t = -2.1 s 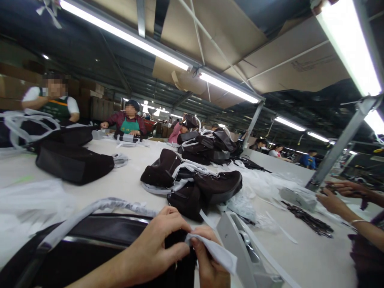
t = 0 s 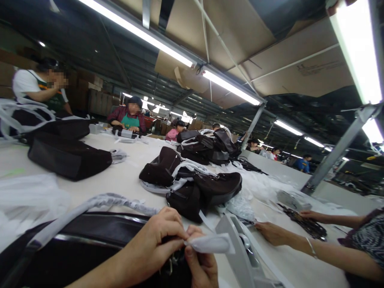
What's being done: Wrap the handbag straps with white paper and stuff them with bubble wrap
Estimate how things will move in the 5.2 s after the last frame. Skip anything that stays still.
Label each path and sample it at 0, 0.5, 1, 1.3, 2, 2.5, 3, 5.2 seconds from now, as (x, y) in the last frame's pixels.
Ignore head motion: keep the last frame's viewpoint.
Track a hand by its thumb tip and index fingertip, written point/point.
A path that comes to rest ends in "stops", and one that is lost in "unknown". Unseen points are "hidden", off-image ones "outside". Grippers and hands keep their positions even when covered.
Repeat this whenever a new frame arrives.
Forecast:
black handbag with paper-wrapped straps: (90, 248) (105, 242) (132, 233) (132, 233) (125, 235) (98, 241) (98, 238) (93, 236)
small white paper sleeve: (210, 243) (210, 240) (203, 234) (203, 233) (198, 227) (201, 224) (197, 217) hidden
left hand: (185, 242)/(192, 252) (180, 239)/(191, 245) (184, 234)/(183, 246) (185, 234)/(182, 245) (182, 231)/(180, 240) (179, 233)/(180, 237) (175, 235)/(179, 238) (172, 229)/(173, 224)
right hand: (189, 247)/(187, 242) (189, 238)/(190, 231) (226, 238)/(222, 228) (256, 244)/(264, 261) outside (185, 237)/(182, 253) (183, 231)/(184, 247) unknown

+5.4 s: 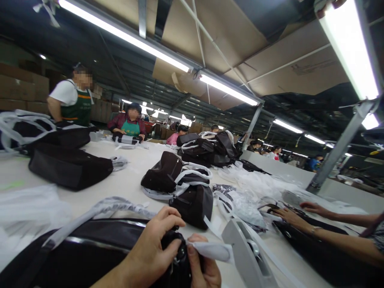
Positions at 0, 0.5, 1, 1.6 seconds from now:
black handbag with paper-wrapped straps: (96, 254) (97, 261) (101, 265) (118, 257)
small white paper sleeve: (211, 251) (213, 248) (214, 244) (214, 229)
left hand: (174, 241)/(186, 231) (176, 245)/(185, 237) (185, 259)/(191, 269) (190, 261)/(202, 265)
right hand: (191, 246)/(188, 245) (195, 248)/(187, 243) (195, 249)/(189, 250) (207, 246)/(203, 257)

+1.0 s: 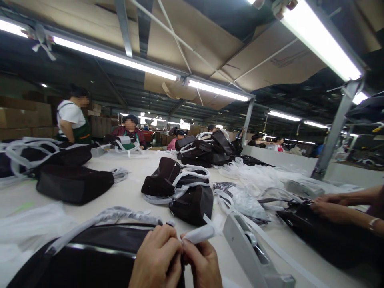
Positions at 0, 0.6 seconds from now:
black handbag with paper-wrapped straps: (99, 258) (113, 251)
small white paper sleeve: (200, 234) (200, 220)
left hand: (173, 249)/(180, 258) (179, 251)/(190, 254)
right hand: (182, 239)/(180, 242) (191, 235)/(188, 244)

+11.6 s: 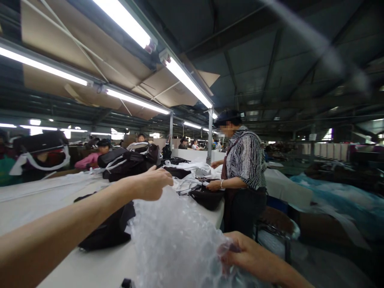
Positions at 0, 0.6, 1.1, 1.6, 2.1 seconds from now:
sheet of bubble wrap: (177, 244) (177, 241) (189, 255) (181, 247) (198, 234)
left hand: (161, 191)/(173, 194) (169, 199)/(169, 205) (216, 233)/(221, 233) (186, 194)/(184, 200) (198, 178)/(198, 186)
right hand: (218, 258)/(224, 267) (237, 259)/(238, 258) (224, 243)/(226, 242) outside (279, 257)/(294, 284)

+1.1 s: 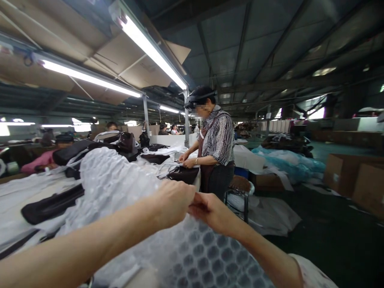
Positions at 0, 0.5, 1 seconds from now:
sheet of bubble wrap: (153, 236) (146, 230) (162, 214)
left hand: (179, 209)/(185, 208) (150, 179)/(148, 186) (161, 161)/(162, 169)
right hand: (186, 216)/(189, 214) (224, 246)/(229, 250) (231, 214)/(241, 231)

